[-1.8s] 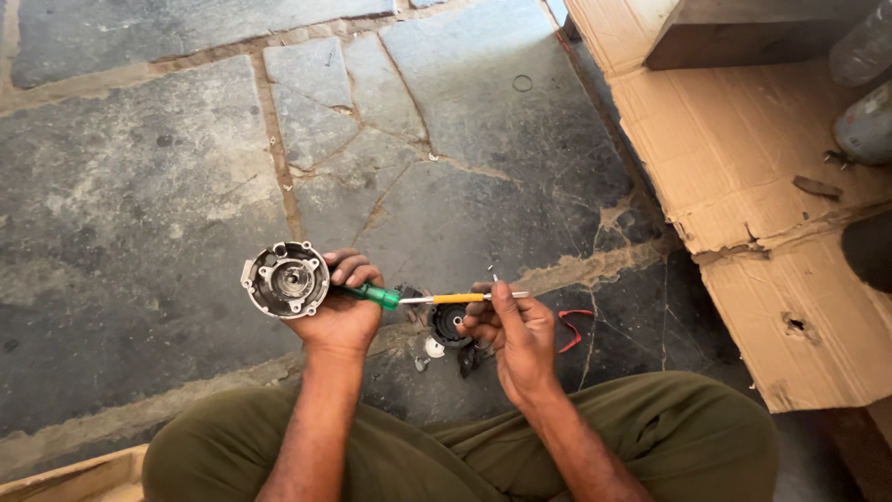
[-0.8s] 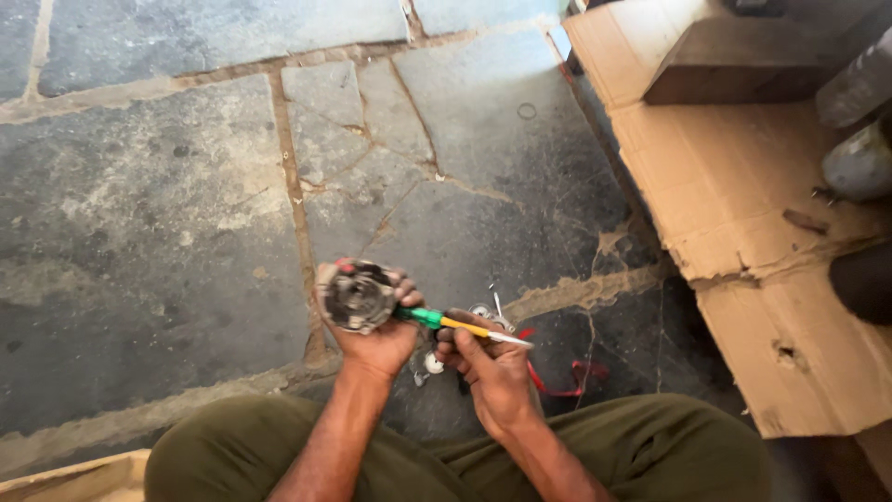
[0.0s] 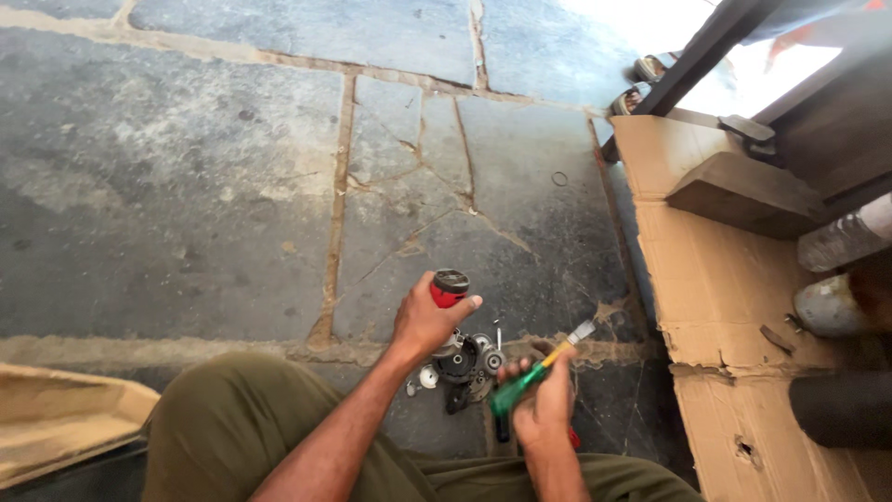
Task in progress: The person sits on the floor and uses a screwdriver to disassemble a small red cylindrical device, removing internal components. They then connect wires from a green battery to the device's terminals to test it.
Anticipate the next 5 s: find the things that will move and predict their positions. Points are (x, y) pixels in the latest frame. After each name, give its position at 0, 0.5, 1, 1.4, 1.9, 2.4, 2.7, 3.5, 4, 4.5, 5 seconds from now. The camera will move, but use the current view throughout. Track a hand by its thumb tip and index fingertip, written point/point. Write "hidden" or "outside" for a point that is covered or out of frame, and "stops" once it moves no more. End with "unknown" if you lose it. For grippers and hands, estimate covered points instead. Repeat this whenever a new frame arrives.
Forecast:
red cylindrical motor with metal housing: (447, 293) (424, 306) (422, 299) (432, 310) (413, 312) (407, 321) (406, 318) (406, 332) (407, 330) stops
green and yellow screwdriver: (541, 367) (484, 341) (483, 347) (484, 344) (469, 347) (450, 355) (453, 350) (450, 358) (435, 338) (457, 360) (457, 349)
left hand: (479, 301)/(449, 289) (441, 327)/(410, 294) (434, 316)/(416, 286) (441, 329)/(423, 294) (412, 335)/(410, 309) (394, 338)/(408, 306) (397, 345)/(412, 307) (394, 356)/(411, 325) (399, 353)/(410, 323) (410, 347)/(416, 311) (408, 348)/(418, 316)
right hand: (570, 348)/(536, 345) (482, 369)/(494, 335) (486, 373)/(493, 342) (488, 373)/(495, 339) (475, 382)/(477, 349) (459, 382)/(460, 355) (458, 377)/(461, 351) (458, 382)/(459, 360) (439, 365)/(441, 352) (467, 390)/(464, 362) (468, 377)/(464, 354)

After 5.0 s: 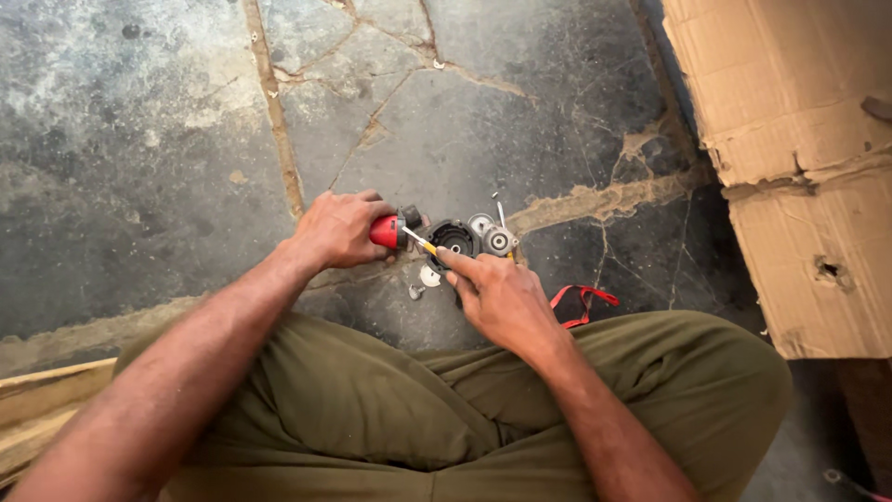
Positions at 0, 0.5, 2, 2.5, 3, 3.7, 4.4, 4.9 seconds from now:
red cylindrical motor with metal housing: (385, 231) (369, 233) (369, 251) (411, 213) (380, 200) (376, 206) (368, 219) (368, 219)
green and yellow screwdriver: (432, 250) (428, 257) (445, 262) (475, 219) (459, 234) (445, 251) (458, 235) (465, 232)
small black cylindrical component: (411, 216) (411, 216) (411, 216) (411, 216) (411, 216) (411, 216) (376, 153) (366, 163)
left hand: (388, 258)/(391, 217) (383, 275)/(394, 233) (402, 244)/(381, 221) (425, 190)/(430, 185) (414, 231)/(403, 212) (392, 236)/(391, 210) (368, 155)/(386, 132) (371, 178)/(359, 148)
right hand: (452, 279)/(442, 252) (456, 285)/(433, 253) (457, 294)/(452, 253) (478, 253)/(497, 212) (471, 253)/(476, 239) (454, 270)/(458, 250) (463, 254)/(471, 235) (467, 251)/(477, 231)

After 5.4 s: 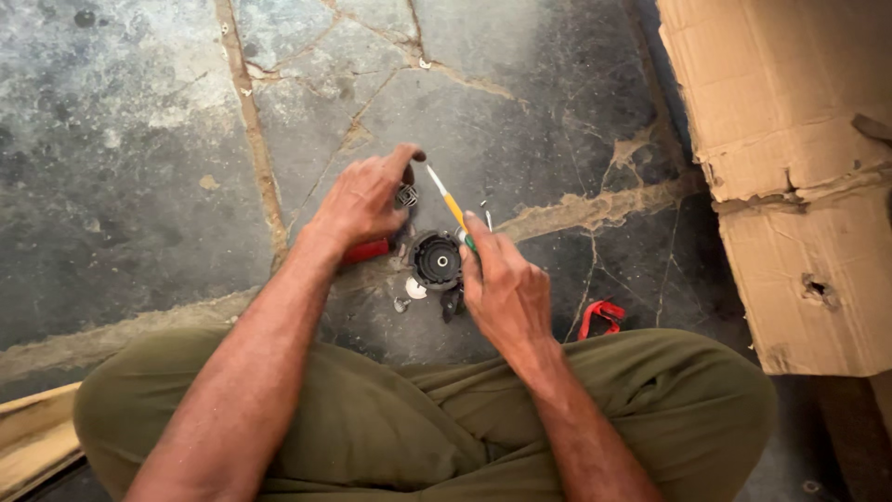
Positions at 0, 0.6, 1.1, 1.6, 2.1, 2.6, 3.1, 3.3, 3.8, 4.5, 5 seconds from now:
red cylindrical motor with metal housing: (362, 251) (362, 251) (362, 251) (362, 251) (378, 275) (357, 307) (353, 294) stops
green and yellow screwdriver: (457, 213) (443, 228) (461, 221) (464, 217) (459, 232) (512, 242) (509, 251) (511, 246) (496, 231) (498, 241) (516, 261)
small black cylindrical component: (406, 197) (408, 189) (412, 208) (413, 215) stops
left hand: (401, 203)/(415, 154) (404, 204)/(419, 140) (403, 220)/(420, 156) (383, 244)/(369, 196) (359, 276)/(363, 232) (367, 293)/(362, 244) (376, 277)/(362, 225) (362, 226)/(337, 183) (475, 291)/(476, 207) unknown
right hand: (465, 254)/(470, 218) (452, 259)/(457, 230) (464, 248)/(473, 227) (468, 242)/(477, 222) (465, 256)/(474, 242) (518, 273)/(528, 253) (521, 280)/(530, 262) (521, 278)/(528, 261) (505, 267)/(513, 248) (503, 283)/(515, 258) unknown

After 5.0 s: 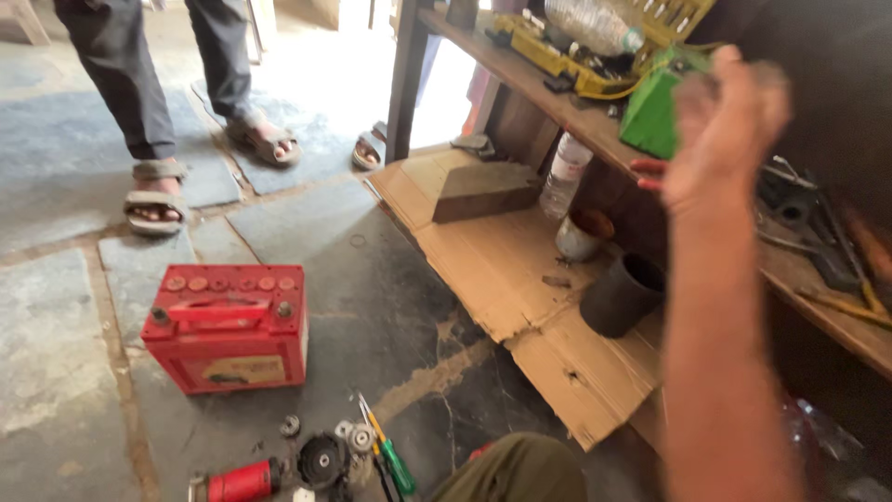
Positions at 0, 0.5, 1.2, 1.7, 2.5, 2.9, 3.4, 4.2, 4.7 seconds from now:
red cylindrical motor with metal housing: (238, 484) (238, 484) (238, 484) (274, 463) (274, 471) (274, 473) (275, 471) (277, 388) (302, 372)
green battery: (658, 106) (653, 67) (676, 57) (475, 195) (311, 327) (337, 333) (350, 330) stops
yellow wire: hidden hidden hidden (457, 149) (268, 299) (288, 301) (303, 298) (322, 356) (324, 341)
yellow wire: (624, 89) (624, 89) (699, 40) (524, 175) (309, 363) (344, 364) (340, 371) hidden hidden
left hand: (276, 479)/(172, 456) (237, 427)/(182, 410) (241, 410)/(185, 373) (282, 474)/(268, 425) (266, 476)/(267, 468) (263, 479)/(267, 469) (270, 483)/(269, 460) (300, 422)/(295, 367) (319, 398)/(296, 348)
right hand: (717, 72)/(757, 76) (654, 76)/(761, 22) (752, 25)/(778, 8) (564, 163)/(589, 117) (331, 348)/(344, 287) (376, 359)/(366, 295) (312, 338)/(325, 271) (339, 381)/(343, 358) (334, 367)/(330, 359)

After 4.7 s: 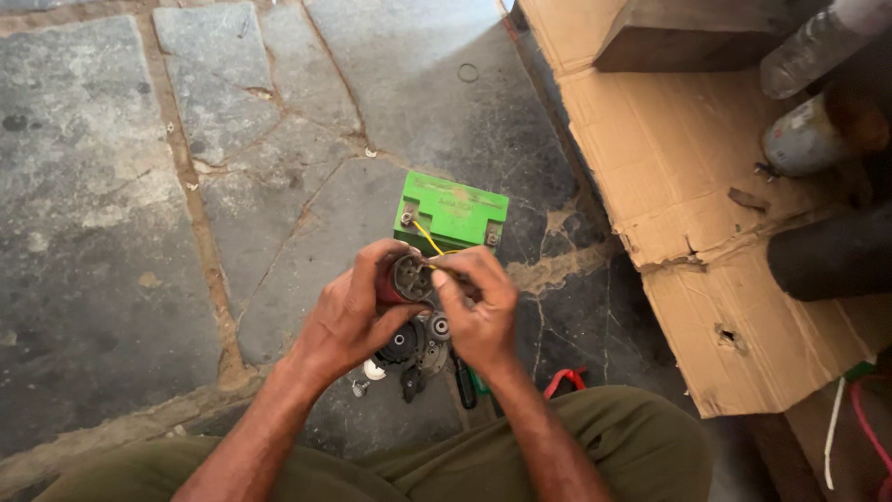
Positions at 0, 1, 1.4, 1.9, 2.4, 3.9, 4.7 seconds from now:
red cylindrical motor with metal housing: (403, 279) (406, 291) (405, 291) (406, 293) stops
left hand: (418, 308)/(396, 245) (422, 317)/(399, 267) (423, 317)/(402, 263) (423, 319)/(405, 258) (427, 321)/(405, 269) stops

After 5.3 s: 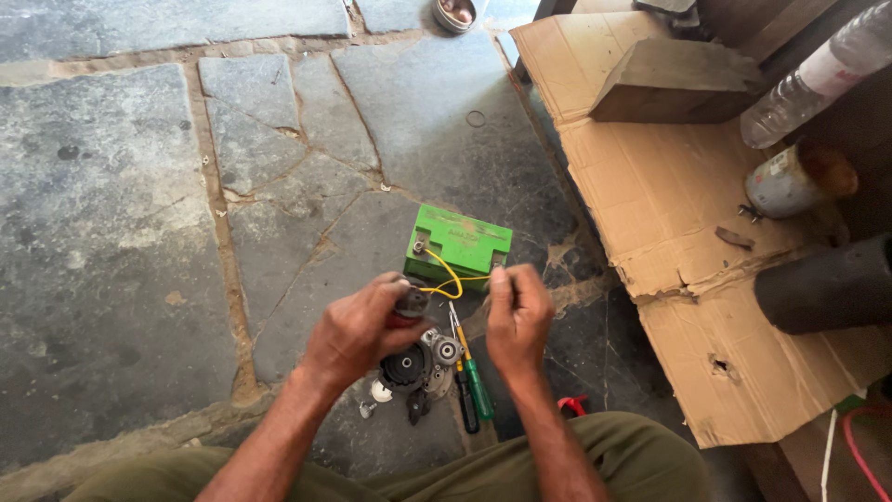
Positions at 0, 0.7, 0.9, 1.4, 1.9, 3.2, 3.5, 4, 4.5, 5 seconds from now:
red cylindrical motor with metal housing: (407, 305) (395, 304) (392, 301) (392, 302) (389, 302) (401, 307) (410, 299) (413, 301) stops
yellow wire: (456, 283) (452, 289) (450, 288) (450, 289) (449, 286) (448, 280) (452, 268) stops
yellow wire: (468, 279) (475, 282) (475, 282) (470, 283) (470, 283) (495, 291) (497, 285) stops
left hand: (429, 329)/(406, 287) (407, 325)/(391, 286) (406, 319)/(386, 284) (407, 320)/(388, 284) (402, 321)/(386, 285) (417, 322)/(395, 298) (419, 317)/(402, 288) (422, 320)/(402, 290) (426, 324)/(408, 293) (428, 326)/(410, 293)
right hand: (496, 273)/(493, 288) (439, 323)/(425, 311) (445, 326)/(426, 307) (442, 345)/(417, 334) (432, 333)/(427, 322) (446, 317)/(439, 294) (437, 310)/(429, 277) (437, 307)/(435, 295) stops

